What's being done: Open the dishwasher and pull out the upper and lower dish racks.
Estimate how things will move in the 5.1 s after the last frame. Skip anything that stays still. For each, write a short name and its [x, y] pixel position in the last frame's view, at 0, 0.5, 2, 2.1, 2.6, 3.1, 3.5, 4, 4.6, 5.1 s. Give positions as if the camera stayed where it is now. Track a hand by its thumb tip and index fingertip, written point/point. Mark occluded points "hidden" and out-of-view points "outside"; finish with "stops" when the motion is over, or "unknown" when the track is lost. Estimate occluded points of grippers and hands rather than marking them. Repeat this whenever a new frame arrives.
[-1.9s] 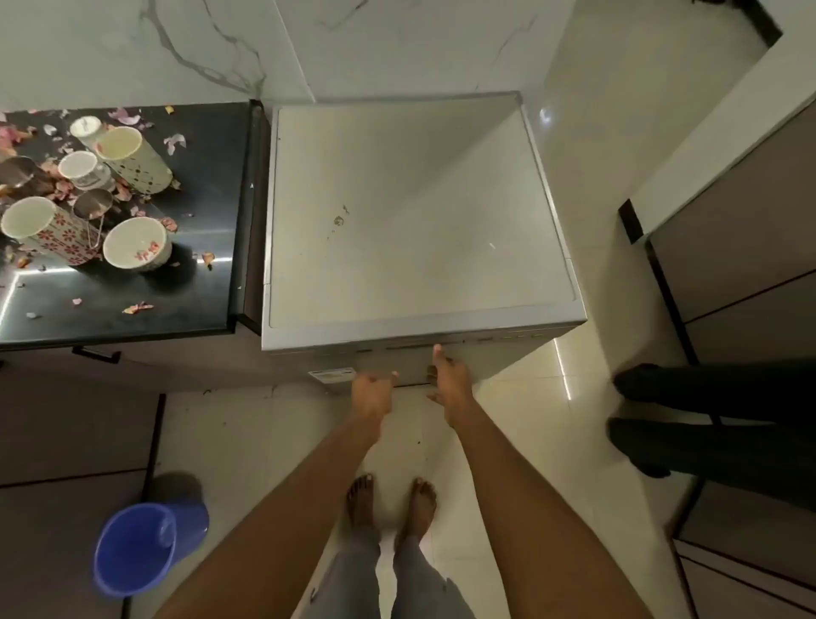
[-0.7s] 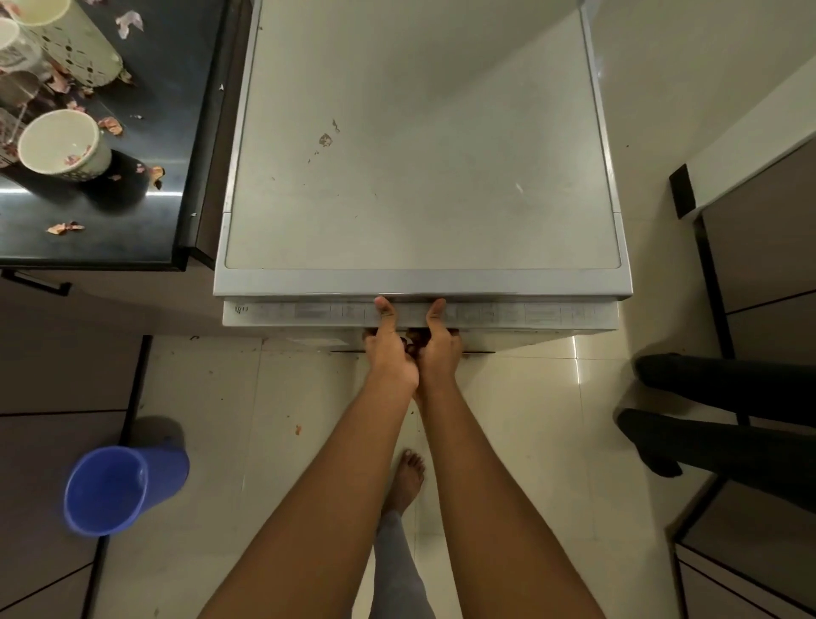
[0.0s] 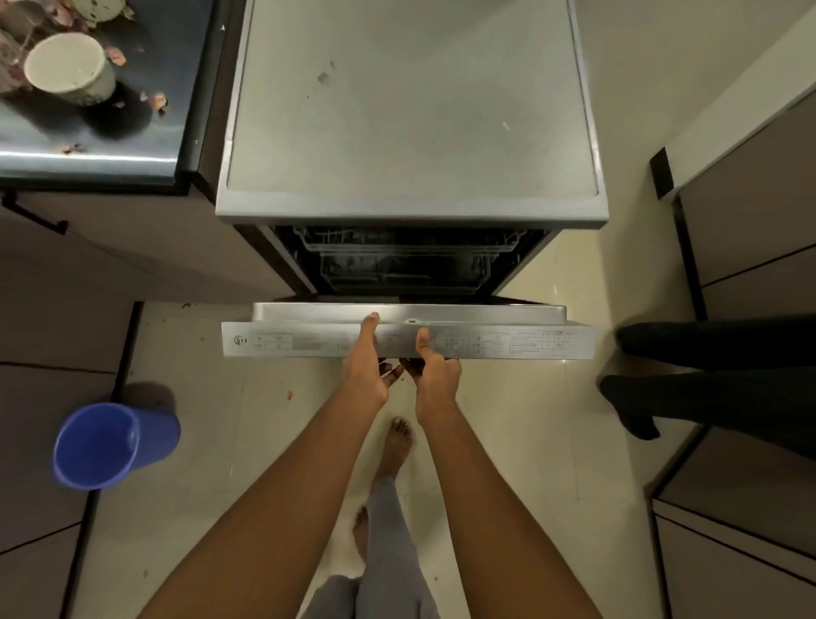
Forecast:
silver dishwasher door: [408, 325] [404, 374] [403, 395] [402, 394] [404, 381] [405, 383] [404, 394] stops
left hand: [384, 314]/[379, 337] [383, 416]/[370, 423] [379, 511]/[380, 507] [384, 507]/[382, 507] [383, 506]/[387, 504] [389, 498]/[387, 500] [385, 435]/[387, 422] [386, 323]/[392, 301] [391, 298]/[397, 275] [393, 315]/[398, 306]
right hand: [416, 333]/[428, 343] [429, 415]/[442, 424] [414, 512]/[420, 508] [414, 510]/[420, 506] [415, 501]/[420, 505] [416, 500]/[415, 503] [427, 422]/[426, 420] [417, 310]/[423, 285] [414, 295]/[417, 266] [420, 315]/[420, 314]

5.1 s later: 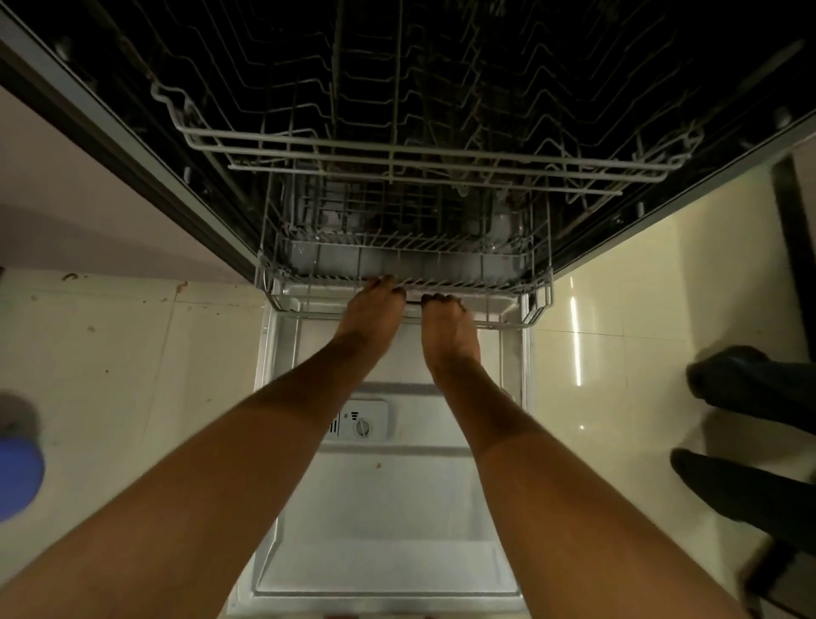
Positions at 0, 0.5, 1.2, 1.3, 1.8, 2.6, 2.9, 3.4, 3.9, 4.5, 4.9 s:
lower wire dish rack: [405, 249] [402, 288] [397, 361] [398, 371] [396, 393] [391, 424] stops
upper wire dish rack: [421, 89] [421, 89] [421, 89] [421, 89] [421, 89] [421, 89] [421, 89] [424, 167] [420, 188] [418, 246] [419, 287]
left hand: [386, 312]/[395, 294] [371, 411]/[385, 398] [359, 562]/[373, 512] [355, 583]/[373, 529] outside/[371, 563] [403, 446]/[416, 388] [430, 275]/[446, 180] [407, 217]/[415, 158] [396, 333]/[418, 276] [394, 461]/[427, 407] [386, 534]/[430, 478]
right hand: [434, 313]/[433, 311] [440, 409]/[433, 410] [432, 559]/[424, 543] [434, 577]/[423, 559] [436, 614]/[423, 594] [466, 398]/[471, 330] [465, 278]/[479, 189] [477, 240]/[477, 188] [495, 322]/[478, 308] [484, 469]/[485, 452] [482, 536]/[489, 522]

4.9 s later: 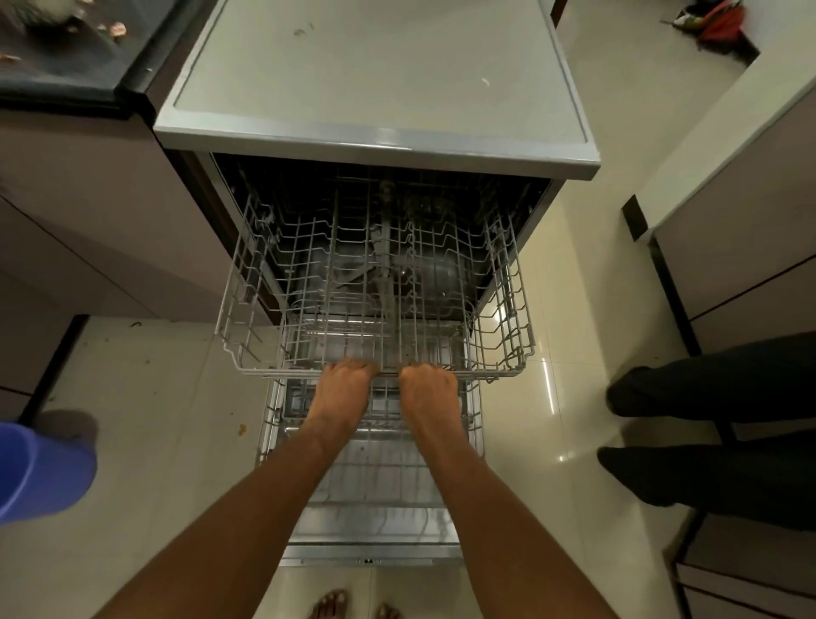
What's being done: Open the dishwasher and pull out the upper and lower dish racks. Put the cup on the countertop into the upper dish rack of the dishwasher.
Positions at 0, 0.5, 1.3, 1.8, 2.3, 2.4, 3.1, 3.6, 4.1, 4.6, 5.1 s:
upper wire dish rack: [379, 287] [376, 307] [376, 338] [375, 344] [375, 343] [375, 344] [396, 308] stops
left hand: [359, 386]/[380, 362] [350, 424]/[373, 396] [339, 481]/[361, 455] [335, 516]/[361, 480] [334, 512]/[358, 477] [337, 519]/[360, 470] [129, 437]/[161, 406] outside outside outside outside
right hand: [403, 382]/[409, 382] [401, 427]/[401, 417] [398, 483]/[396, 473] [401, 496]/[395, 483] [406, 498]/[397, 486] [409, 502]/[397, 488] [292, 389]/[304, 389] outside outside outside outside

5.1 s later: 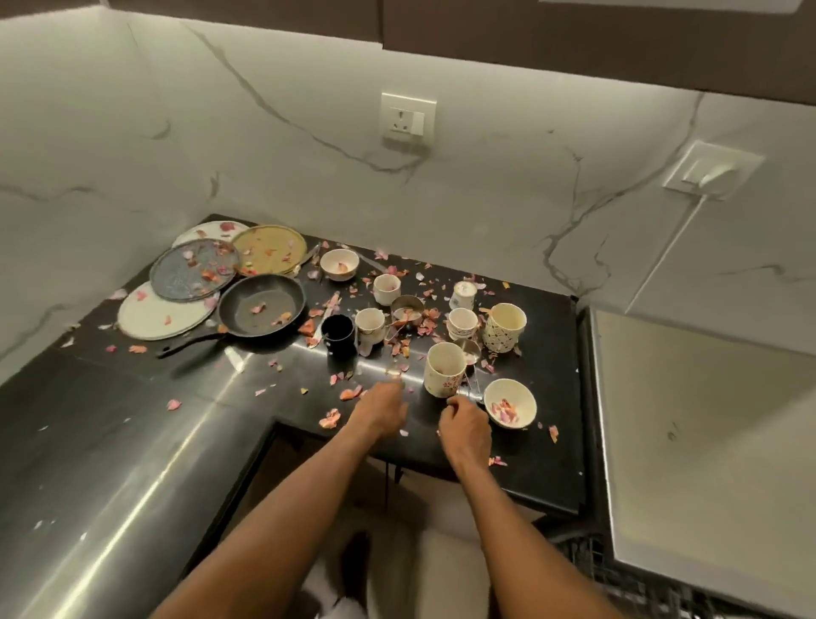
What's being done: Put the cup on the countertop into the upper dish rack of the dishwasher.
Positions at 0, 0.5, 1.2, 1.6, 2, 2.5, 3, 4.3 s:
white mug with red flowers: [444, 370] [449, 365] [428, 344] [438, 327] [431, 305] [426, 280] [499, 348] outside
left hand: [404, 406]/[404, 396] [459, 380]/[444, 346] [434, 325]/[419, 329] [421, 305]/[420, 324] [426, 320]/[427, 289] [426, 308]/[422, 277] [503, 344]/[489, 315] outside
right hand: [450, 406]/[447, 403] [455, 374]/[459, 355] [454, 335]/[450, 337] [441, 304]/[450, 308] [422, 274]/[454, 274] [401, 257]/[437, 240] [527, 324]/[498, 344] outside

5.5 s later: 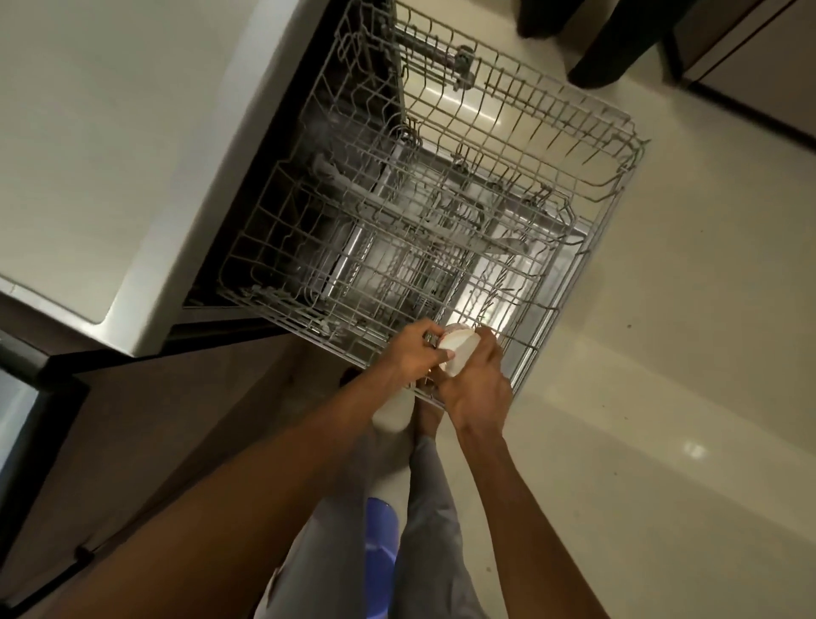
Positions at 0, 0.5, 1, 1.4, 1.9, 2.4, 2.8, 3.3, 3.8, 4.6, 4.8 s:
white mug with red flowers: [455, 350] [451, 356] [450, 353] [457, 367] stops
left hand: [450, 357]/[444, 339] [440, 369]/[437, 343] [432, 369]/[432, 353] [405, 388]/[409, 384] [167, 428]/[192, 428] outside outside outside outside outside unknown
right hand: [435, 369]/[480, 332] [433, 374]/[472, 339] [433, 378]/[470, 341] [438, 365]/[454, 350] [247, 371]/[281, 370] outside outside outside outside outside outside

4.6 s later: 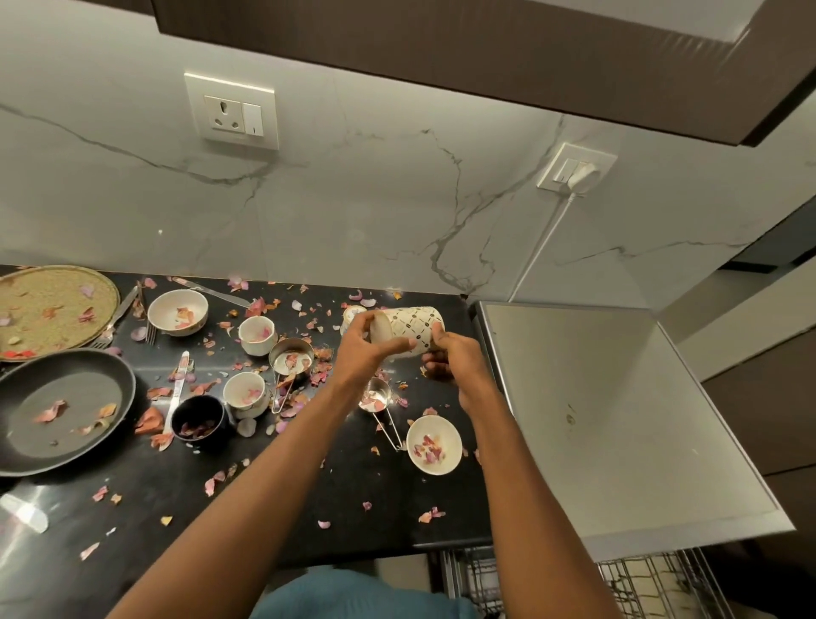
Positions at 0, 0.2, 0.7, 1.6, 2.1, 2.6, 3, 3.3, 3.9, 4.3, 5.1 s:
cream mug with dark dots: [408, 331] [391, 320] [397, 317] [435, 330] [560, 421] [730, 607] outside outside outside outside outside
left hand: [414, 342]/[387, 316] [408, 322]/[376, 291] [418, 326]/[390, 277] [436, 292]/[447, 321] [604, 405]/[580, 417] [798, 611]/[762, 601] outside outside outside outside outside
right hand: [437, 326]/[423, 343] [423, 326]/[405, 344] [422, 336]/[399, 348] [480, 339]/[467, 331] [603, 424]/[578, 420] outside/[760, 604] outside outside outside outside outside

